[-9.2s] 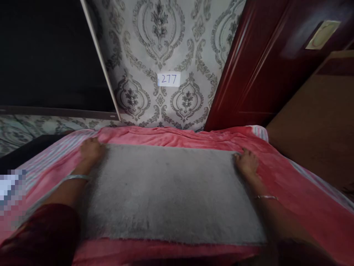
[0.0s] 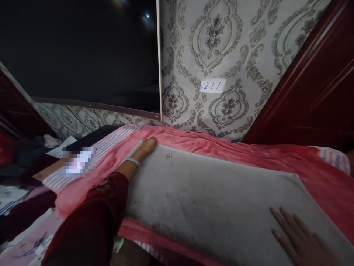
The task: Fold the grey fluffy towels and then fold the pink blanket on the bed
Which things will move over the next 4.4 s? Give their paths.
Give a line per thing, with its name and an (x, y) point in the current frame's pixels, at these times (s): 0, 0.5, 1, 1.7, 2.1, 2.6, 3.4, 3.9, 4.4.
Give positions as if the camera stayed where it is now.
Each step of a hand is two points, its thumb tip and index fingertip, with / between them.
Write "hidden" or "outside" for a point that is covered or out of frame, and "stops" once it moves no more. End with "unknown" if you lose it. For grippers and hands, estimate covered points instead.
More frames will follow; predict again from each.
grey fluffy towel: (215, 201) (213, 202) (222, 203) (236, 204) (232, 201) (233, 200) (230, 202) (234, 203) (241, 205)
left hand: (155, 145)/(156, 144) (147, 148)/(149, 143) unknown
right hand: (274, 235)/(269, 211) (275, 233)/(269, 210) (273, 230)/(268, 208) (245, 190)/(232, 186) (229, 187)/(225, 183) (235, 190)/(230, 183) (231, 167)/(231, 161) (237, 201)/(239, 182) (219, 225)/(217, 199)

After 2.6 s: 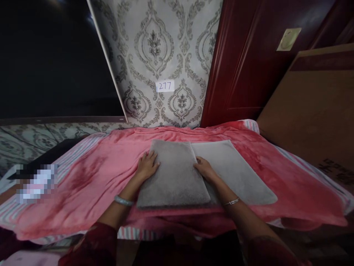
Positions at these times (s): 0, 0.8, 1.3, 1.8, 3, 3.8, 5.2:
grey fluffy towel: (196, 173) (195, 175) (194, 173) (194, 171) hidden (175, 177) (178, 173)
left hand: (159, 163)/(157, 154) (166, 159)/(164, 150) (168, 159)/(166, 150) (185, 155)/(186, 147) (200, 185)/(203, 171) (165, 143)/(173, 146) (162, 148)/(160, 141)
right hand: (193, 164)/(190, 161) (190, 148)/(190, 145) (194, 171)/(195, 158) (182, 190)/(179, 173) unknown

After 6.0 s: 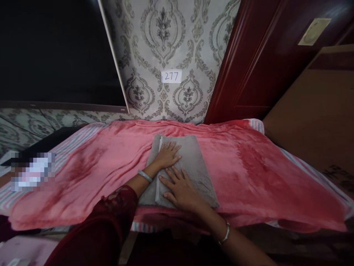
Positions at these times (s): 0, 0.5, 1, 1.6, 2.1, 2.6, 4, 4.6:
left hand: (180, 157)/(180, 147) (164, 142)/(161, 137) (163, 140)/(163, 138) (178, 157)/(179, 147) (163, 192)/(169, 180) (186, 208)/(192, 183) (149, 144)/(148, 152) (149, 161)/(147, 157)
right hand: (162, 196)/(158, 178) (162, 195)/(158, 179) (158, 197)/(155, 180) (148, 203)/(151, 182) (209, 194)/(204, 182) (206, 183)/(206, 168) (207, 155)/(204, 157) (206, 167)/(205, 161)

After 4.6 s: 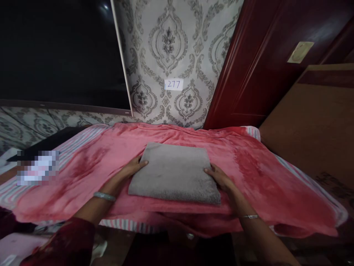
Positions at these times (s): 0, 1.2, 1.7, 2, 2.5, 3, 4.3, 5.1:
left hand: (150, 160)/(148, 157) (163, 154)/(159, 147) (174, 172)/(172, 160) (177, 180)/(175, 167) (147, 178)/(144, 167) (185, 159)/(186, 150) (161, 178)/(157, 165) (147, 165)/(145, 166)
right hand: (204, 168)/(203, 163) (186, 158)/(188, 150) (187, 169)/(187, 158) unknown

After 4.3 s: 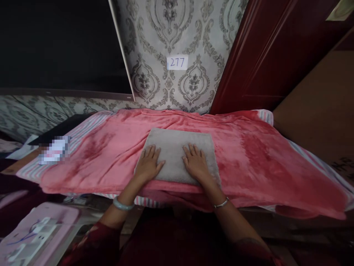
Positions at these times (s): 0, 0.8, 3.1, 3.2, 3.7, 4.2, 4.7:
left hand: (163, 162)/(160, 149) (149, 149)/(148, 150) (182, 144)/(182, 135) (181, 145)/(181, 136) (182, 144)/(182, 135) (184, 162)/(183, 148) (168, 162)/(165, 149)
right hand: (184, 157)/(183, 147) (184, 156)/(183, 148) (196, 150)/(193, 150) unknown

